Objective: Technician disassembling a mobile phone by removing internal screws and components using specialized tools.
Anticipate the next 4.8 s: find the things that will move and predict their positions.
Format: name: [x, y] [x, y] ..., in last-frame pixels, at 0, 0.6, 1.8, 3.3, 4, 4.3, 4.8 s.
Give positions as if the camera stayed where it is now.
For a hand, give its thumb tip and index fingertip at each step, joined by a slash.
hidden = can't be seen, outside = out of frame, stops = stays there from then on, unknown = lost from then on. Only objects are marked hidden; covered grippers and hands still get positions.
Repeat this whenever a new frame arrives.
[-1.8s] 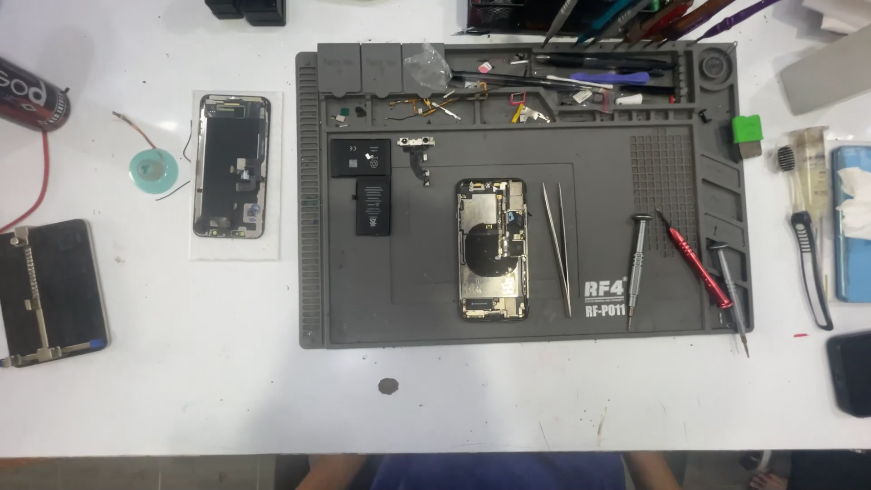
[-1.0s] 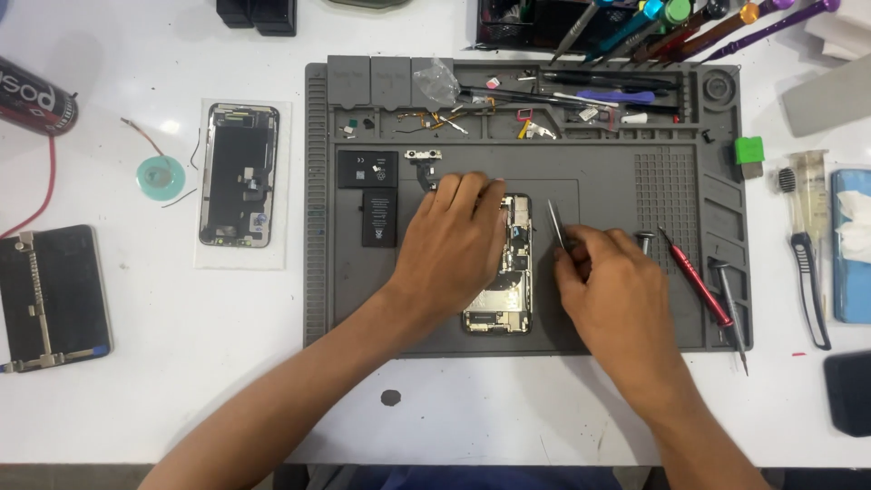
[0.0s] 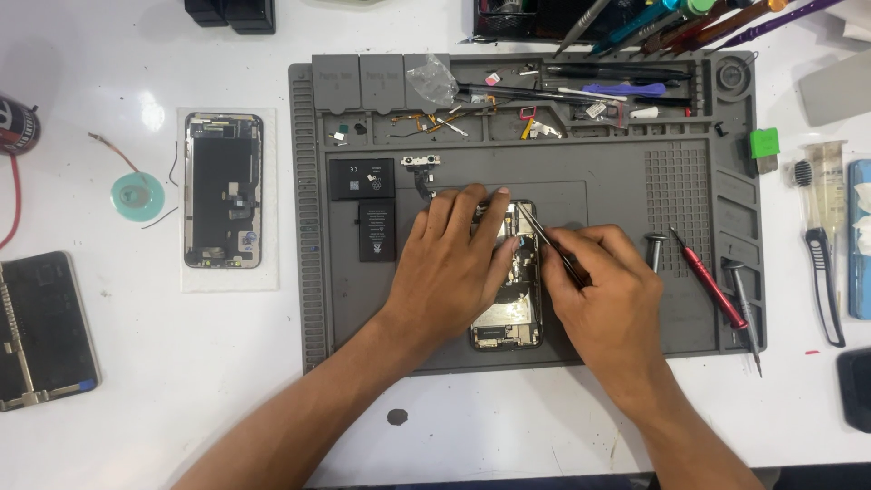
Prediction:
metal tweezers: [561, 253] [564, 252] [563, 254] [691, 206] [589, 247] [584, 243] [579, 240]
right hand: [551, 248]/[548, 231] [553, 247]/[548, 234] [552, 248]/[549, 233] [673, 195]/[676, 179] [575, 240]/[572, 224] [571, 235]/[567, 217] [566, 236]/[563, 217]

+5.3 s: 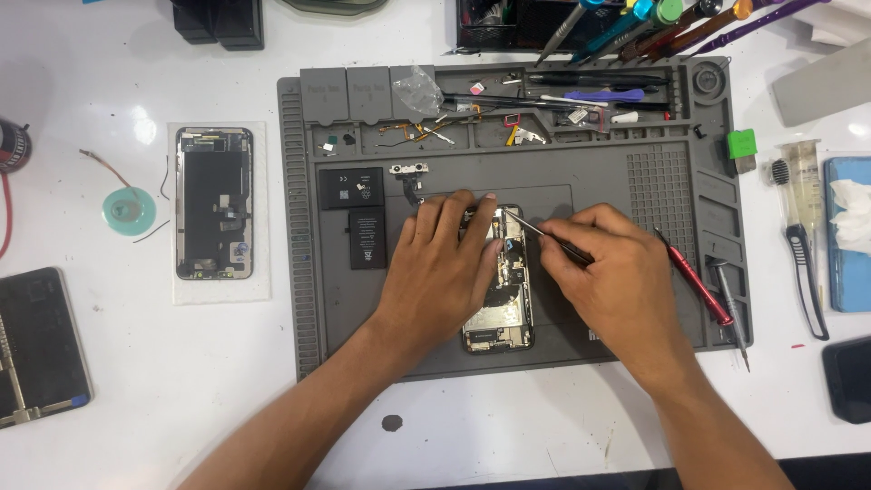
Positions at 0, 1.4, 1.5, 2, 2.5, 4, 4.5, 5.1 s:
metal tweezers: [561, 244] [576, 267] [566, 274] [599, 256] stops
gray precision screwdriver: [645, 267] [645, 267] [645, 267] [639, 281] [628, 287] [586, 194] [545, 206] [532, 219]
left hand: [498, 242]/[491, 202] [492, 241]/[502, 206] [488, 240]/[509, 191] [481, 248]/[512, 210] [483, 242]/[499, 209] [496, 260]/[504, 233] [507, 267]/[497, 258] [505, 262]/[497, 258]
right hand: [548, 237]/[543, 220] [568, 256]/[575, 240] [557, 268]/[567, 253] [622, 281]/[645, 278] [643, 284]/[621, 263] [595, 194]/[632, 149] [548, 217]/[577, 184] [519, 229]/[552, 208]

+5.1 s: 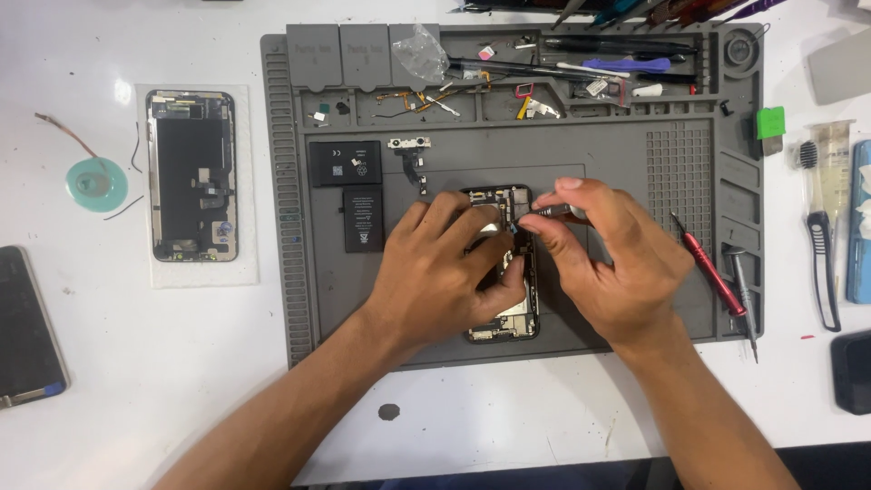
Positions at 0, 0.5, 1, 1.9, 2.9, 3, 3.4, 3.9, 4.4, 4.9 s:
opened phone chassis: [501, 264] [500, 266] [499, 265] [494, 266] [496, 262] [497, 263] [495, 263] [497, 284] [575, 303] [624, 384]
gray precision screwdriver: [559, 211] [546, 217] [546, 213] [574, 191] [630, 226] [636, 232] [705, 236] [572, 324] [715, 285] [724, 293]
left hand: [513, 250]/[504, 245] [517, 251]/[501, 249] [515, 251]/[501, 246] [505, 227]/[505, 217] [537, 268]/[530, 263] [538, 269]/[531, 266] [549, 288]/[531, 225] [490, 221]/[488, 188] [511, 272]/[531, 202] [544, 370]/[580, 314]
right hand: [531, 214]/[569, 192] [542, 217]/[556, 200] [543, 213]/[560, 195] [564, 202]/[621, 137] [608, 255]/[730, 148] [612, 263]/[741, 155] [677, 259]/[786, 159] [543, 326]/[545, 317] [675, 292]/[667, 284] [757, 345]/[745, 325]

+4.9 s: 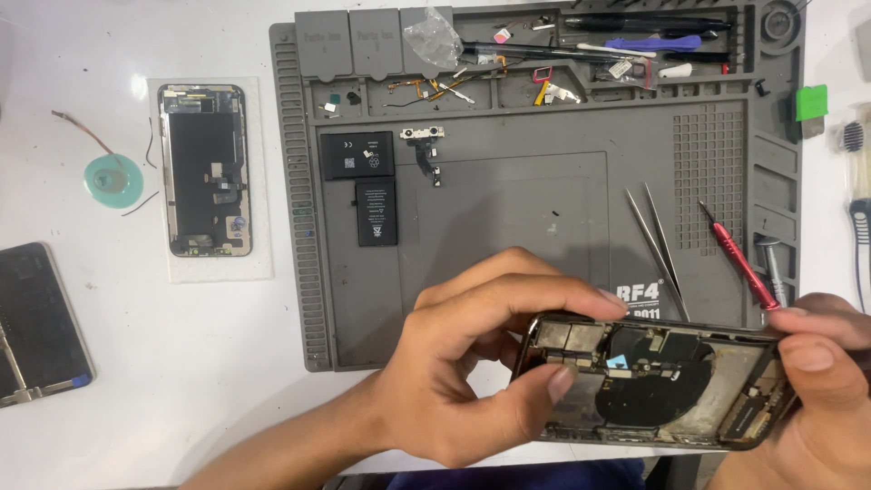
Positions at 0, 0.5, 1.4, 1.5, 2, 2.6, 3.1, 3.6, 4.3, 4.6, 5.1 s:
opened phone chassis: [651, 381] [602, 308] [539, 245] [534, 246] [510, 261] [493, 262] [496, 262] [484, 270] [479, 266] [496, 254] [500, 254]
gray precision screwdriver: [758, 284] [768, 293] [825, 294] [810, 288] stops
gray precision screwdriver: [777, 278] [777, 278] [777, 278] [786, 283] [635, 238] [492, 254] [490, 261] [482, 275] [476, 269] [491, 253] [457, 267]
left hand: [566, 367]/[606, 308] [546, 356]/[560, 244] [516, 300]/[477, 205] [513, 301]/[477, 207] [469, 282]/[500, 215] [440, 285]/[499, 222] [465, 273]/[495, 226] [487, 244]/[486, 234] [484, 253]/[488, 210] [483, 316]/[467, 207] [479, 304]/[470, 209]
right hand: [793, 339]/[779, 317] [707, 266]/[709, 251] [816, 262]/[830, 251] [771, 289]/[790, 278] [655, 213]/[852, 149] [520, 238]/[533, 217] [491, 257]/[517, 232] [491, 247]/[506, 241] [489, 241]/[515, 234] [514, 227]/[531, 226] [479, 255]/[510, 218]

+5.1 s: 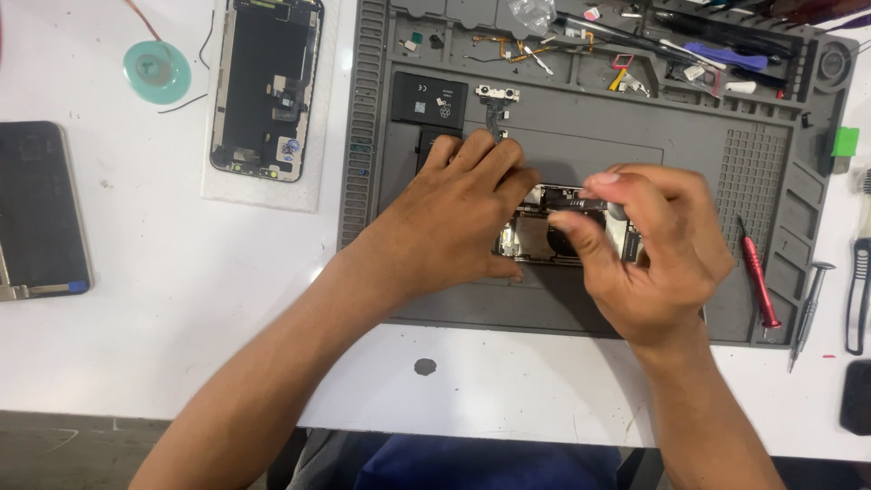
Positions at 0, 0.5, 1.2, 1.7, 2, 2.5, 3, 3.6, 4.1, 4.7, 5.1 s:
opened phone chassis: [565, 225] [565, 224] [566, 225] [565, 225] [563, 227] [565, 227] [587, 227] [598, 225] [601, 226] [585, 225] [585, 227]
metal tweezers: [698, 250] [698, 250] [698, 250] [698, 250] [698, 250] [698, 250] [698, 250] [698, 250] [700, 255] [595, 241] [595, 245]
gray precision screwdriver: [592, 206] [593, 203] [597, 199] [598, 191] [595, 197] [613, 191] [844, 180] [740, 303] [742, 307] stops
left hand: [512, 279]/[528, 180] [514, 281]/[529, 180] [515, 280]/[531, 181] [516, 282]/[530, 181] [518, 280]/[530, 184] [514, 277]/[531, 184] [528, 192]/[527, 202] [546, 205]/[546, 202] [578, 237]/[584, 213] [549, 251]/[547, 190] [543, 243]/[547, 193]
right hand: [562, 216]/[602, 184] [563, 208]/[602, 187] [567, 219]/[620, 183] [596, 202]/[623, 154] [586, 207]/[629, 153] [586, 202]/[652, 144] [808, 175]/[788, 172] [729, 294]/[748, 284] [700, 256]/[710, 245] [595, 247]/[596, 228] [599, 248]/[594, 233]

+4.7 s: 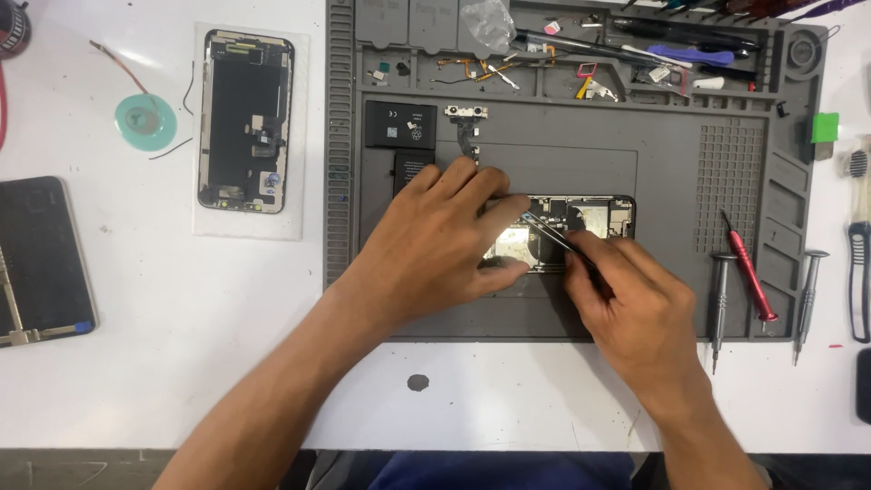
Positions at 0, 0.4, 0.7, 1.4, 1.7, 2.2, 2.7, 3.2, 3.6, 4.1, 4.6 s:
left hand: [526, 261]/[517, 203] [520, 254]/[518, 205] [520, 255]/[517, 207] [519, 253]/[518, 203] [515, 241]/[514, 188] [507, 233]/[506, 191] [504, 231]/[502, 194] stops

